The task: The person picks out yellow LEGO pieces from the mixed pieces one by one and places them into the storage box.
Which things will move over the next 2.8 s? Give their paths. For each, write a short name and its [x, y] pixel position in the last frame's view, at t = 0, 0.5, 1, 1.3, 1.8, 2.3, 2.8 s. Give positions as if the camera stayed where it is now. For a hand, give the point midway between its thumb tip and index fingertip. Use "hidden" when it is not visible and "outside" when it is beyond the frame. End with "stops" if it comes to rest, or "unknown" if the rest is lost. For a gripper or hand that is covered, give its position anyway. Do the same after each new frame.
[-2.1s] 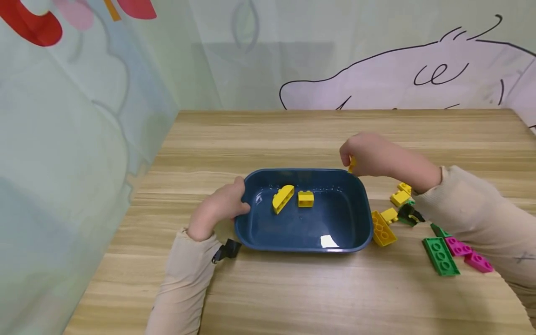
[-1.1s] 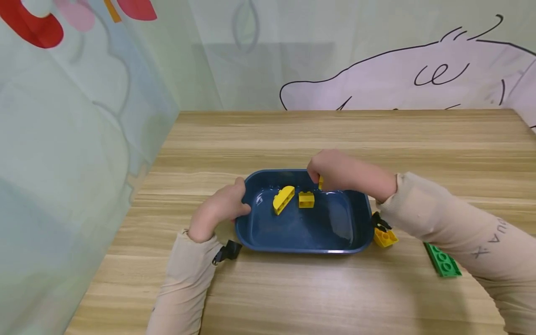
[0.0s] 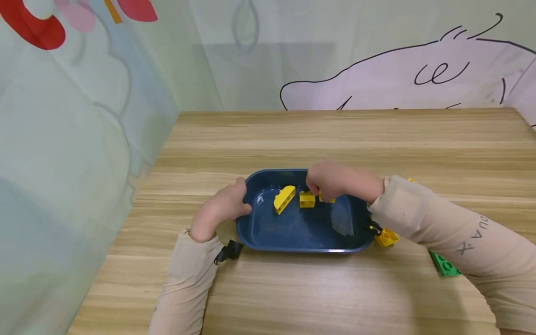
right hand: [312, 197] [315, 199] [314, 199] [313, 199] [313, 194] [321, 186] [342, 181]

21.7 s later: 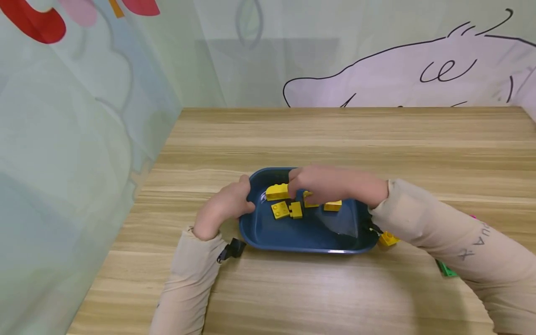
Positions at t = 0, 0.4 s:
right hand: [287, 201] [303, 193]

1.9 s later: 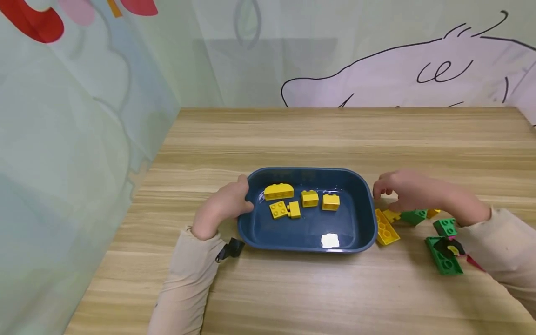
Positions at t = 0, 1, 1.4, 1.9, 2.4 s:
small yellow brick: [391, 216] [389, 209] [388, 196] [377, 183] [359, 175]
right hand: [369, 206] [371, 216] [373, 204] [361, 192] [346, 182]

